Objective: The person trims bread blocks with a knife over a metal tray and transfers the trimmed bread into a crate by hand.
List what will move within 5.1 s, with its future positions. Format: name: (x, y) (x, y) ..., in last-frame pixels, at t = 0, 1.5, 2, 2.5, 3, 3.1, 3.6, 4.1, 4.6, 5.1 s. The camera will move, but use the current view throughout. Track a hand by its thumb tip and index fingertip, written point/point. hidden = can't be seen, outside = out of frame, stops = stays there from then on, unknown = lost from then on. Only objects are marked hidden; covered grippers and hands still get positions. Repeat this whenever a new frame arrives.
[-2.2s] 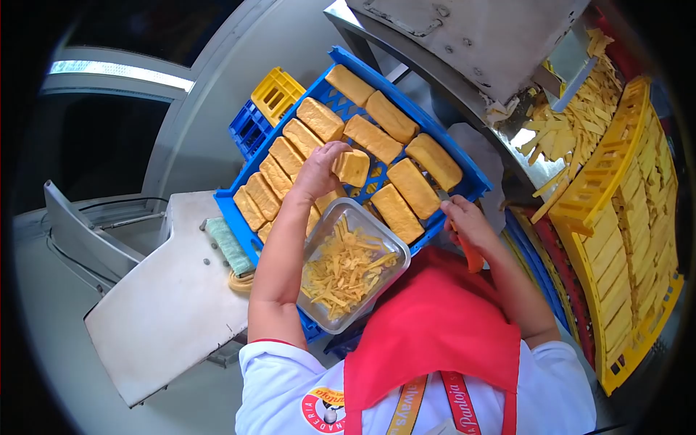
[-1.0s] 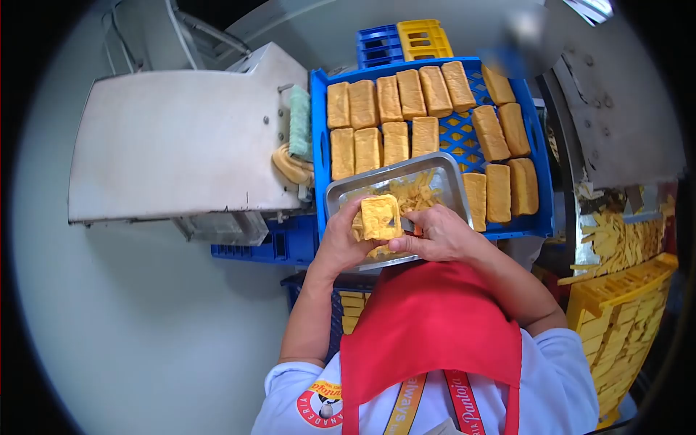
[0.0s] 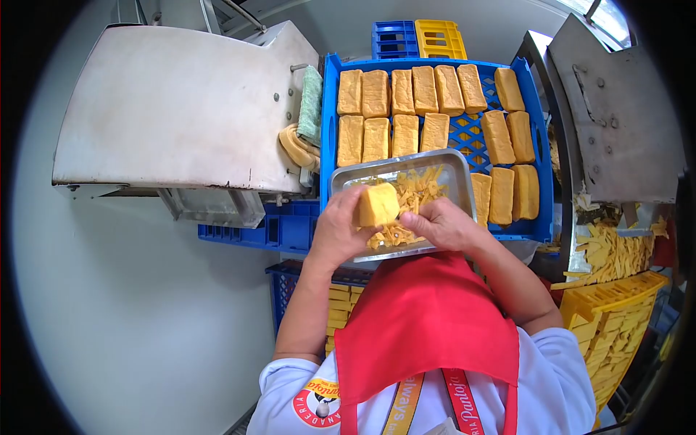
knife with orange handle: (419, 216) (412, 207) (421, 201) (410, 209) (423, 207) (424, 208) (464, 205) (514, 233) (534, 245) (499, 226)
golden bread block: (377, 206) (381, 212) (366, 198) (369, 200) (384, 206) (385, 206) (409, 133) (467, 146) stops
golden bread block: (497, 137) (497, 137) (497, 137) (497, 137) (497, 137) (497, 137) (497, 137) (497, 137) (498, 140) (473, 162)
left hand: (374, 225)/(367, 188) (367, 184)/(394, 191) (363, 194)/(357, 185) (351, 190)/(363, 188) (362, 187)/(383, 191) (363, 187)/(383, 190) (423, 133)/(380, 112) (487, 144)/(479, 117) (489, 139)/(506, 127) (474, 190)/(478, 150)
right hand: (398, 226)/(422, 231) (395, 242)/(418, 211) (391, 227)/(423, 208) (393, 225)/(416, 222) (402, 208)/(421, 210) (400, 214)/(422, 214) (445, 212)/(459, 204) (503, 233)/(511, 237) (528, 248)/(523, 255) (521, 224)/(517, 222)

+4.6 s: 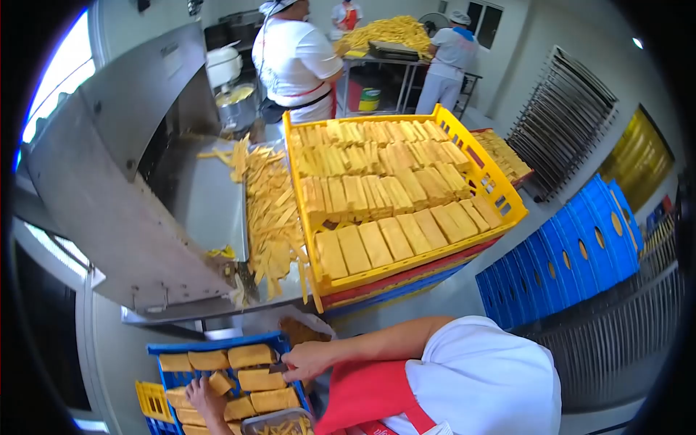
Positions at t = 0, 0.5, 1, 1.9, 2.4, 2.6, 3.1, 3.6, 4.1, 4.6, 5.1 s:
knife with orange handle: (283, 368) (276, 415) outside outside outside outside outside outside outside outside outside
golden bread block: (219, 384) (240, 430) outside outside outside outside outside outside outside outside outside
left hand: (220, 393)/(206, 381) (260, 429)/(230, 429) outside outside outside unknown
right hand: (286, 379)/(296, 370) (269, 388)/(271, 384) outside outside outside outside outside outside outside outside outside

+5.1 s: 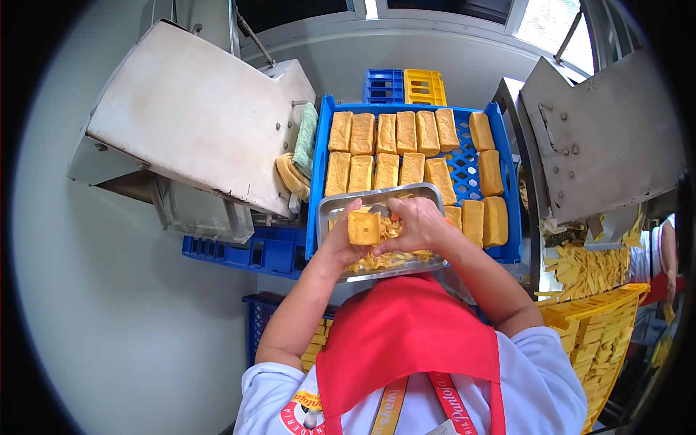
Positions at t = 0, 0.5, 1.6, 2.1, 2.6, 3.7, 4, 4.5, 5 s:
knife with orange handle: (396, 217) (390, 213) (385, 219) (384, 210) (410, 232) (418, 224) (413, 231) (473, 251) (503, 256)
golden bread block: (364, 227) (360, 207) (356, 213) (345, 210) (342, 207) (355, 198) (364, 184) (469, 167) (466, 168)
left hand: (356, 195)/(377, 208) (351, 197)/(369, 197) (335, 204)/(350, 200) (336, 205)/(337, 199) (341, 197)/(329, 201) (363, 180)/(349, 170) (370, 167)/(353, 156) (469, 154)/(466, 139) (485, 179)/(500, 176)
right hand: (378, 255)/(394, 214) (373, 230)/(398, 222) (368, 224)/(393, 229) (358, 237)/(389, 216) (360, 241)/(387, 234) (384, 216)/(406, 223) (385, 228)/(405, 239) (456, 246)/(467, 248) (493, 267)/(496, 269)

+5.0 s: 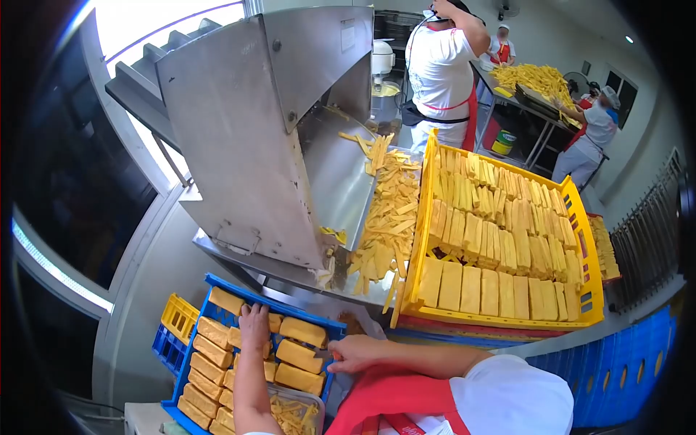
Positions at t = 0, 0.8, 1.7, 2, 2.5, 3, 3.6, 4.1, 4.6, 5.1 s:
knife with orange handle: (326, 355) (238, 427) (274, 433) (252, 430) outside (271, 410) (321, 357) (314, 352) (242, 413) outside
golden bread block: (264, 320) (240, 428) outside outside (251, 432) (238, 417) (260, 325) stops
golden bread block: (226, 301) (226, 301) (226, 301) (226, 301) (226, 301) (226, 301) (227, 298) (219, 314) (248, 419) outside
left hand: (263, 325)/(265, 308) outside/(224, 431) outside outside outside (216, 428)/(217, 415) (231, 298)/(218, 296) (205, 309)/(210, 309) (222, 426)/(229, 416) outside
right hand: (330, 372)/(338, 361) (239, 431)/(248, 426) (240, 429)/(262, 433) outside/(261, 434) outside (269, 427)/(284, 412) (314, 367)/(331, 364) (308, 355)/(324, 358) (240, 419)/(255, 412) outside

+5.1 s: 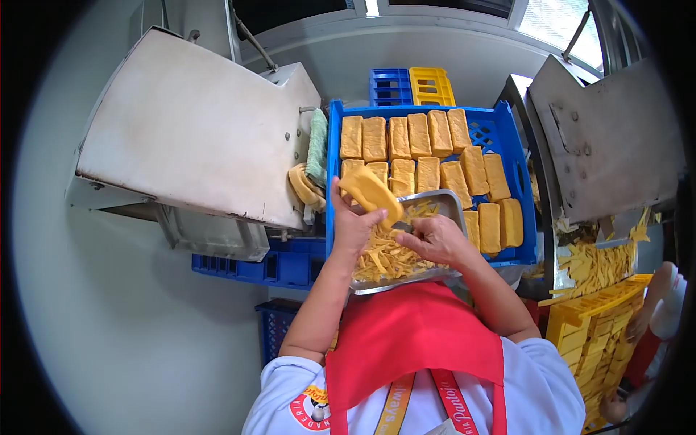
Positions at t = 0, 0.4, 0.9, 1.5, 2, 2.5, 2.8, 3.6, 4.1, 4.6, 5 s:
knife with orange handle: (415, 231) (422, 221) (420, 226) (432, 228) (525, 167) (509, 234) (509, 242) (492, 209) (495, 237) (507, 239) (484, 225)
golden bread block: (371, 196) (387, 217) (394, 222) (406, 214) (485, 129) (491, 132) stops
golden bread block: (459, 130) (459, 130) (459, 130) (459, 130) (459, 130) (461, 122) (466, 121) (441, 133) (465, 105) (464, 123) (464, 123)
golden bread block: (439, 133) (439, 133) (439, 133) (439, 133) (439, 133) (440, 122) (453, 143) (453, 167) (446, 101) (445, 136) (445, 136)
left hand: (381, 206)/(361, 183) (381, 231)/(380, 201) (384, 236)/(392, 208) (408, 221)/(395, 208) (399, 182)/(402, 169) (477, 136)/(449, 112) (477, 109)/(469, 120) (448, 188)/(435, 117) (467, 113)/(428, 82) (424, 153)/(425, 151) (404, 169)/(406, 165)
right hand: (398, 236)/(417, 242) (397, 248)/(424, 225) (402, 245)/(428, 239) (416, 241)/(428, 210) (506, 135)/(510, 143) (503, 220)/(506, 215) (505, 228)/(506, 224) (479, 200)/(478, 190) (486, 226)/(488, 224) (501, 228)/(501, 223) (471, 221)/(474, 209)

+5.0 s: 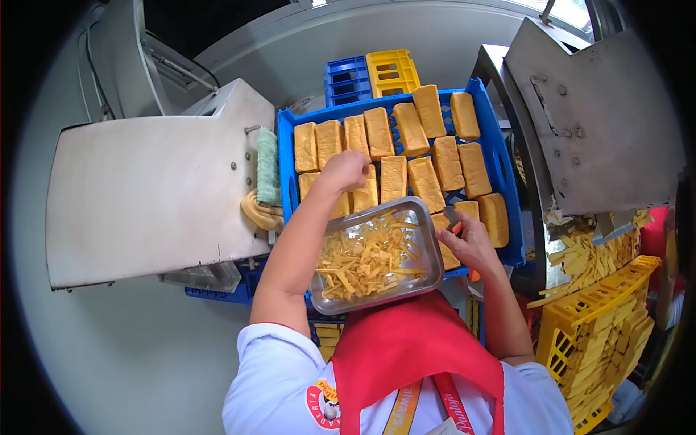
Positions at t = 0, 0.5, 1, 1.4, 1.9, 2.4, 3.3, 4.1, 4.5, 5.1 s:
knife with orange handle: (459, 229) (437, 240) (388, 251) (399, 240) (333, 292) (262, 297) (240, 280) stops
metal tray of bread trimmings: (373, 257) (373, 257) (373, 257) (370, 251) (304, 312) (244, 309) (232, 286) stops
row of four bread blocks: hidden hidden hidden hidden hidden (328, 284) (357, 258) (338, 275) (275, 396) (295, 355)
left hand: (362, 177)/(365, 171) (358, 193)/(354, 189) (313, 291)/(291, 286) (320, 303)/(293, 292) (280, 352)/(269, 347) (229, 334)/(221, 333) (343, 274)/(310, 260) (320, 322)/(287, 293) (281, 417)/(262, 416) (303, 368)/(303, 370)
right hand: (438, 234)/(444, 216) (404, 235)/(420, 213) (370, 256)/(369, 236) (420, 225)/(427, 198) (324, 292)/(326, 279) (308, 327)/(312, 319) (409, 261)/(423, 252) (400, 277)/(397, 261) (295, 388)/(292, 365) (294, 347)/(292, 332)

